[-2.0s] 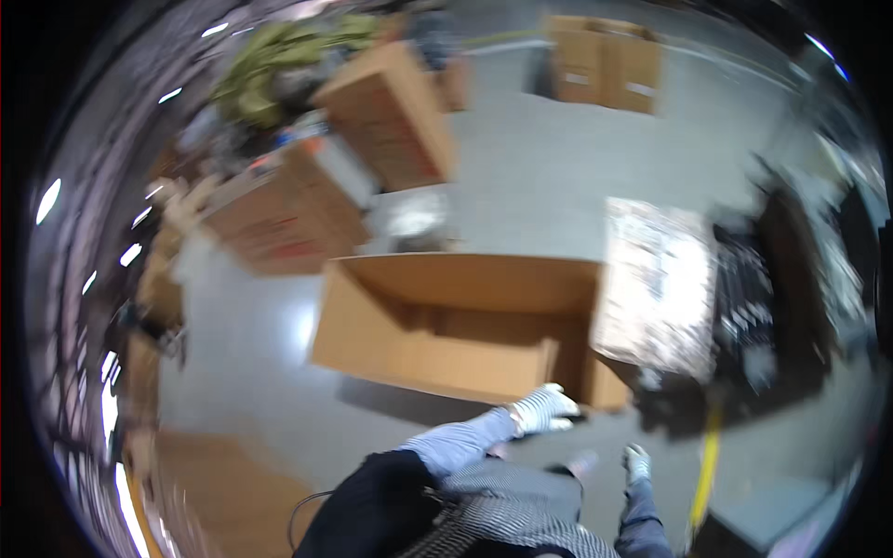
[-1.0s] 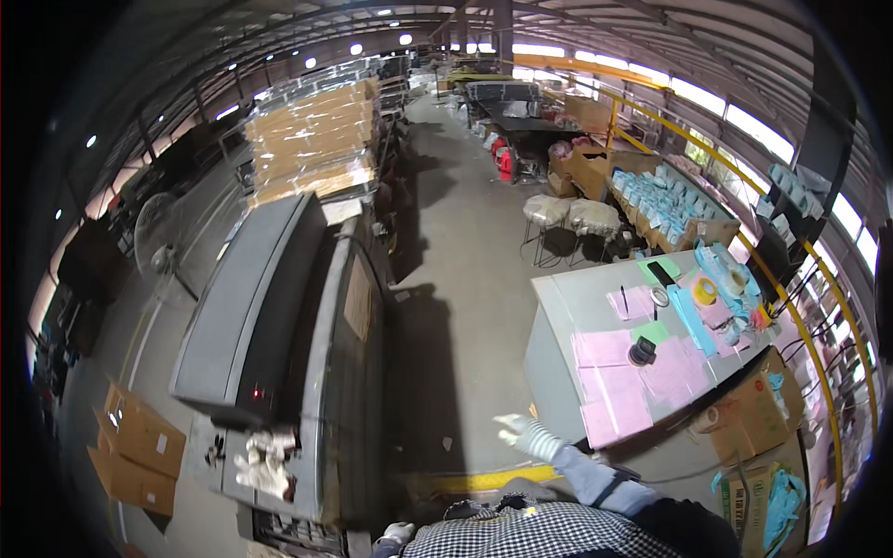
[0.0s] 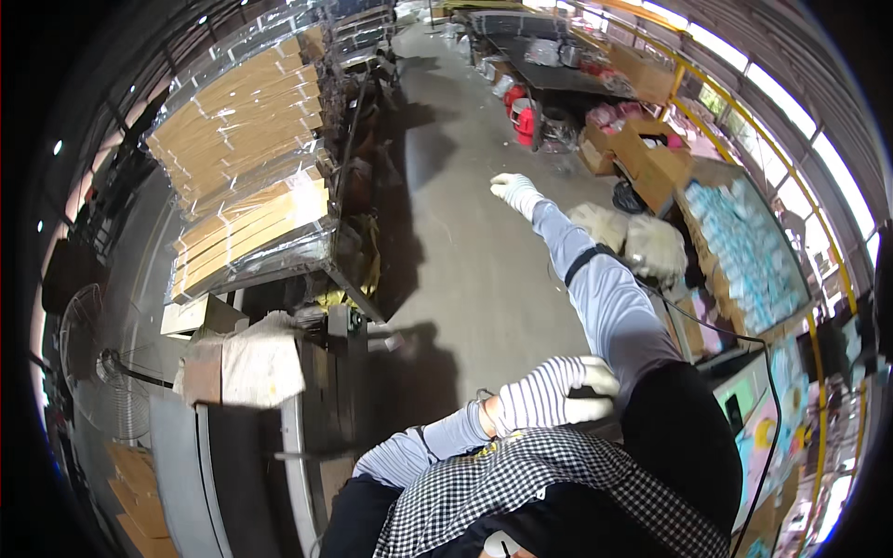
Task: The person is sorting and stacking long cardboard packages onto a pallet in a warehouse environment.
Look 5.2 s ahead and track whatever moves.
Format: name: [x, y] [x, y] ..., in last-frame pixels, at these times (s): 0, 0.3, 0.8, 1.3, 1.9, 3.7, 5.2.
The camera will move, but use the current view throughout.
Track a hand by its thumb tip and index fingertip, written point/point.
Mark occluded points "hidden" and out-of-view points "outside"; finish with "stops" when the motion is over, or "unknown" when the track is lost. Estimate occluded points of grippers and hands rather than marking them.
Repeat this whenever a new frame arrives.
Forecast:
long wrapped cardboard package: [251, 251] [251, 251] [251, 251] [251, 251] [245, 222] [281, 232] [279, 244]
long wrapped cardboard package: [247, 236] [247, 236] [247, 236] [247, 236] [251, 227] [273, 223] [261, 246]
left hand: [602, 418]/[612, 398] [528, 225]/[523, 198] [389, 188]/[397, 190] [328, 183]/[326, 186] [323, 163]/[323, 167] [381, 211]/[384, 229] [314, 303]/[331, 329]
right hand: [488, 189]/[489, 181] [473, 172]/[475, 167] [340, 201]/[334, 196] [289, 193]/[292, 190] [267, 222]/[261, 219] [377, 203]/[351, 192] [318, 247]/[292, 251]

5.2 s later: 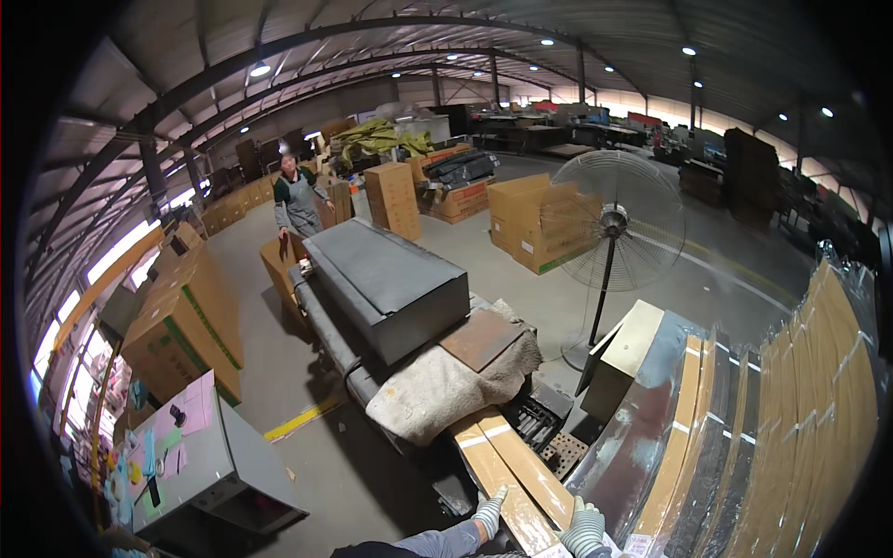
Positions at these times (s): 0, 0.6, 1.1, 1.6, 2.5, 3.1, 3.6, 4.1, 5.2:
long wrapped cardboard package: [500, 488] [539, 446] [539, 446] hidden hidden hidden hidden hidden hidden
long wrapped cardboard package: [527, 467] [557, 426] [557, 426] hidden hidden hidden hidden hidden hidden
long wrapped cardboard package: [679, 439] [679, 439] [665, 457] [640, 478] [616, 469] [602, 494] [582, 507] [520, 514] [524, 472]
long wrapped cardboard package: [707, 449] [707, 449] [707, 449] [691, 458] [674, 482] [642, 496] [613, 504] [552, 512] [549, 453]
left hand: [506, 488]/[485, 486] [498, 491]/[501, 497] [535, 538]/[538, 544] outside [537, 543]/[550, 544] outside outside outside [498, 472]/[498, 476]
right hand: [554, 532]/[579, 501] [608, 531]/[636, 513] [604, 554]/[643, 543] outside/[683, 550] outside/[643, 542] outside outside outside [599, 493]/[623, 474]

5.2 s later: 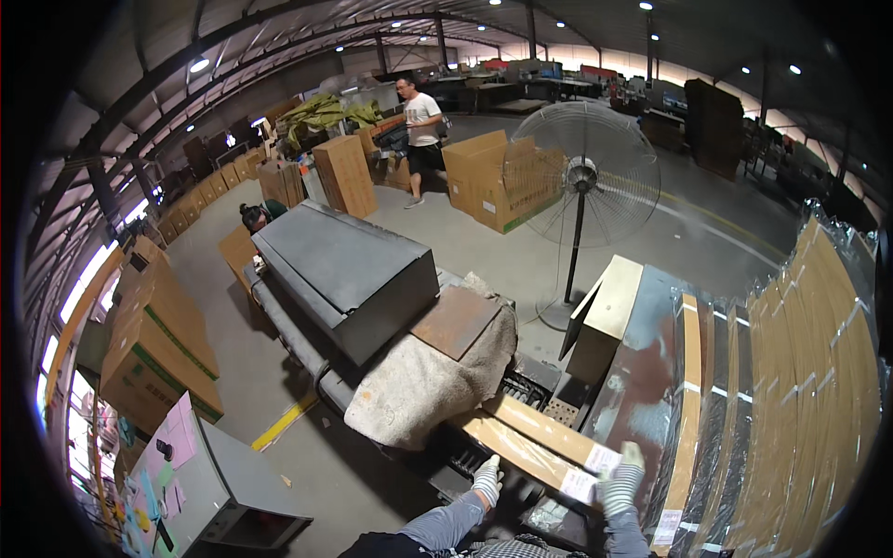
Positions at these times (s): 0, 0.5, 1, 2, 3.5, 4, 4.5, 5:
long wrapped cardboard package: [523, 453] [510, 430] hidden hidden hidden hidden hidden hidden
long wrapped cardboard package: [547, 430] [531, 407] hidden hidden hidden hidden hidden hidden
long wrapped cardboard package: [687, 418] [683, 413] [646, 475] [610, 472] [510, 469] [544, 453] [564, 479] hidden
long wrapped cardboard package: [714, 425] [714, 425] [710, 477] [653, 451] [538, 458] [663, 487] [663, 487] hidden
long wrapped cardboard package: hidden hidden hidden hidden hidden hidden [867, 399] [812, 405]
left hand: [496, 456]/[496, 458] [538, 501]/[542, 508] [595, 555]/[594, 548] [605, 543]/[605, 544] [523, 466]/[501, 470] [496, 419]/[512, 423] [762, 480]/[761, 448] [779, 434]/[791, 443]
right hand: [604, 468]/[627, 446] [631, 518]/[663, 501] [690, 546]/[721, 530] outside/[655, 544] [603, 528]/[626, 486] [699, 459]/[721, 431] unknown

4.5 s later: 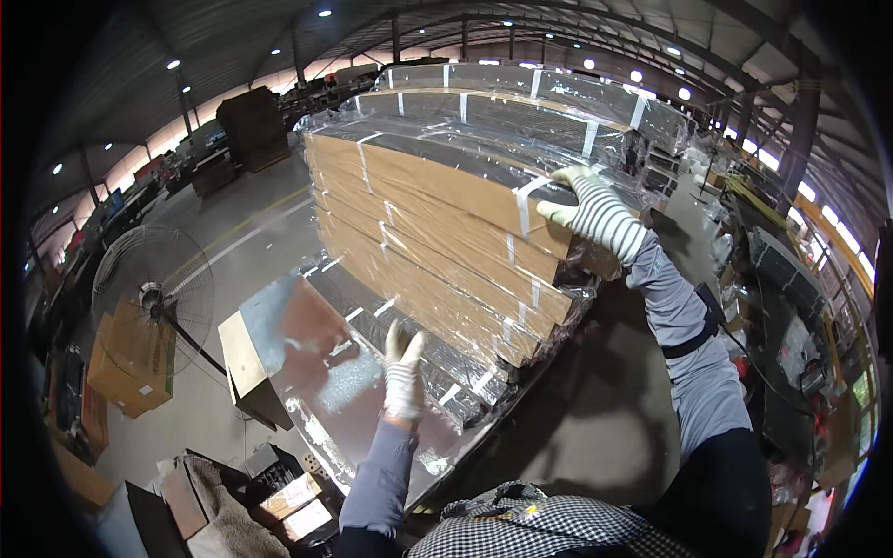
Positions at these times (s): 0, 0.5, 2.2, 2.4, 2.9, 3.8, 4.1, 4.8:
long wrapped cardboard package: [433, 181] [362, 266] [352, 544] [341, 552] outside [316, 504] [316, 504] hidden
long wrapped cardboard package: [453, 156] [414, 235] [349, 496] [334, 500] [311, 513] [287, 490] [287, 490] hidden
long wrapped cardboard package: hidden [472, 179] [472, 179] [472, 179] [472, 179] [472, 179] [472, 179] [378, 338]
long wrapped cardboard package: hidden hidden hidden hidden hidden hidden [497, 161] [384, 275]
left hand: [418, 337]/[397, 321] [360, 317]/[392, 298] [369, 511]/[382, 515] [349, 520]/[364, 526] [333, 513]/[350, 531] [351, 462]/[366, 460] [416, 340]/[430, 323] [389, 377]/[405, 363]
right hand: [544, 209]/[560, 178] [486, 307]/[475, 280] [441, 473]/[401, 441] [420, 477]/[381, 447] [383, 474]/[358, 452] [553, 266]/[602, 228] [594, 252]/[645, 204] [478, 381]/[481, 365]

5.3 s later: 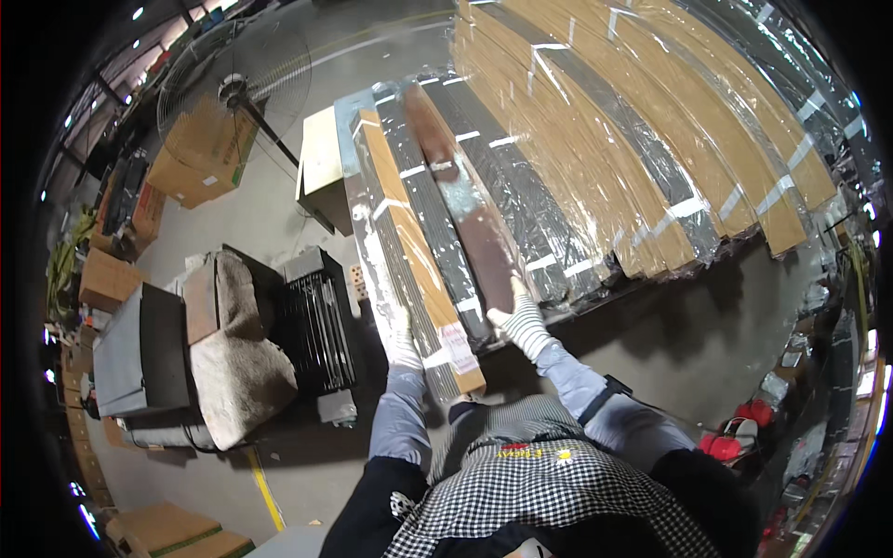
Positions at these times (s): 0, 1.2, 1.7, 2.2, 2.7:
long wrapped cardboard package: [407, 258] [444, 285] [454, 288] [467, 377] [415, 359]
long wrapped cardboard package: [435, 216] [469, 251] [478, 261] [454, 333] [381, 313]
left hand: [388, 315]/[407, 306] [508, 375]/[510, 372] [506, 366]/[508, 365] [462, 347]/[477, 356] [394, 324]/[406, 334]
right hand: [489, 313]/[512, 280] [562, 397]/[562, 383] [525, 360]/[542, 331] [476, 348]/[473, 325] [400, 320]/[401, 312]

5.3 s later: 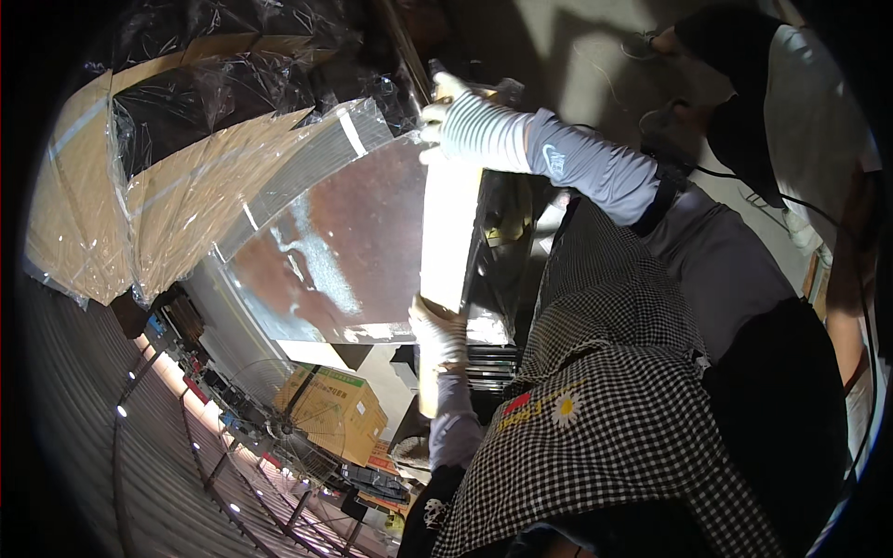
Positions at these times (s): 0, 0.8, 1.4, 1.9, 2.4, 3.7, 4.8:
long wrapped cardboard package: [449, 237] [405, 321] [463, 395] [463, 395] hidden hidden hidden
long wrapped cardboard package: [300, 167] [300, 167] [293, 205] [323, 263] [321, 287] [499, 374] [493, 382]
long wrapped cardboard package: hidden hidden hidden [129, 289] [232, 291] [457, 371] [422, 484]
left hand: [463, 307]/[421, 298] [451, 365]/[412, 369] [475, 298]/[457, 282] [470, 226]/[476, 202] [437, 282]/[429, 228] [489, 353]/[509, 347] [508, 405]/[510, 386]
right hand: [458, 119]/[423, 113] [378, 230]/[361, 193] [403, 175]/[379, 135] [130, 131]/[87, 120] [393, 221]/[329, 170] [464, 275]/[412, 302] [403, 455]/[383, 467]

